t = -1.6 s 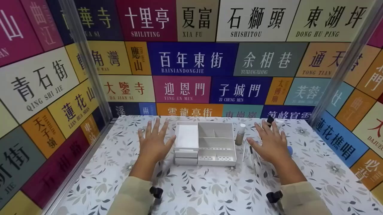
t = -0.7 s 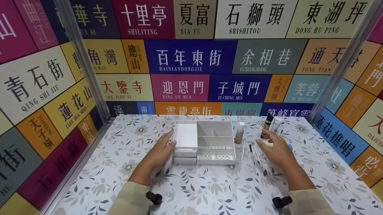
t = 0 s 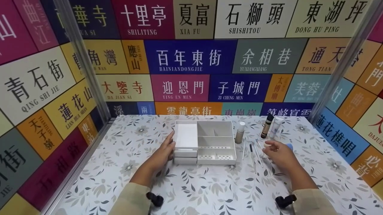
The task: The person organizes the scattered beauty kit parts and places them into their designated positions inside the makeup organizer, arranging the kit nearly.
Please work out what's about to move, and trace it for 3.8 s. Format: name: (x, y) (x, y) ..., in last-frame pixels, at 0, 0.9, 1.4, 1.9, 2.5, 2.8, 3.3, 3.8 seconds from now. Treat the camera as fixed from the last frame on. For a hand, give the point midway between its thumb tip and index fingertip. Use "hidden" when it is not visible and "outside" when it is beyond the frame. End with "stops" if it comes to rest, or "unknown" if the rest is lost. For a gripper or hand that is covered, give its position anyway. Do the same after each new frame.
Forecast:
thin white makeup brush: (262, 150) (263, 149) (263, 148) (264, 142) (259, 136) (254, 136) (241, 133) (222, 133)
right hand: (267, 142) (268, 152) (270, 150) (270, 143) (264, 138) (258, 137) (246, 136) (226, 133)

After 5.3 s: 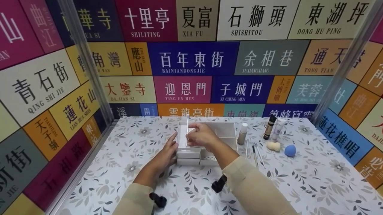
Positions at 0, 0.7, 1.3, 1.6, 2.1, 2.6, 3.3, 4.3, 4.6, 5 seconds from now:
thin white makeup brush: (188, 127) (182, 136) stops
right hand: (191, 129) (190, 131) (204, 129) (217, 131) (234, 135) (252, 135) (263, 141) (265, 149) stops

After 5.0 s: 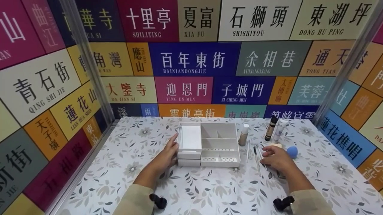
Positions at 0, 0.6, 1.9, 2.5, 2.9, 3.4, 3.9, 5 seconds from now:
white makeup brush with pale tip: (263, 158) (264, 156) (258, 145) (249, 146) (242, 147) (227, 146) (211, 143) (198, 133)
right hand: (265, 153) (268, 150) (260, 140) (253, 139) (245, 140) (230, 142) (215, 138) (203, 127)

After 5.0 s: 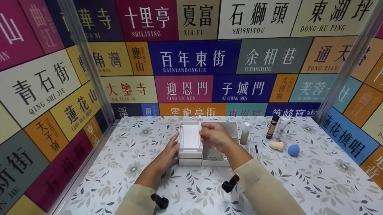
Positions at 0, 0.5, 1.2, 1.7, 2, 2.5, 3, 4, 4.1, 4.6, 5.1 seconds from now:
white makeup brush with pale tip: (199, 133) (190, 137) stops
makeup brush with black tip: (257, 153) (257, 153) (257, 153) (257, 153) (257, 153) (257, 153) (257, 153) (259, 162) (259, 162) (260, 161) (257, 156)
right hand: (203, 126) (209, 127) (231, 131) (250, 134) (256, 136) (262, 140) (262, 145) (260, 152) (261, 153) (263, 149) (260, 144)

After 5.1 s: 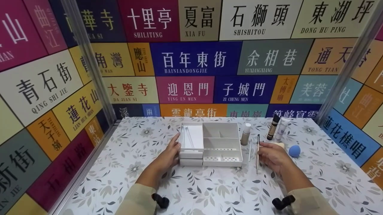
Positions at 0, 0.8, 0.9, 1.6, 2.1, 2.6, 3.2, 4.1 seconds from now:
makeup brush with black tip: (258, 153) (244, 152) (243, 152) (229, 155) (219, 145) (208, 136) (202, 132) (198, 136)
right hand: (261, 145) (247, 143) (245, 144) (231, 149) (221, 139) (211, 130) (205, 125) (212, 127)

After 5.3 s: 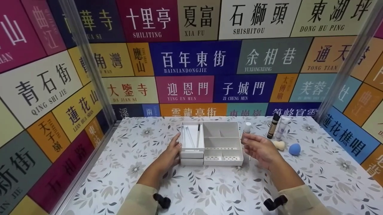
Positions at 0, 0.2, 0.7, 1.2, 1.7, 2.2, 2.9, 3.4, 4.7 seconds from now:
short white makeup stick: (250, 149) (250, 149) (250, 149) (250, 149) (250, 149) (250, 151) (252, 151) (252, 149) (249, 141)
right hand: (247, 135) (250, 136) (255, 137) (255, 138) (254, 145) (253, 147) (256, 146) (258, 143) (252, 134)

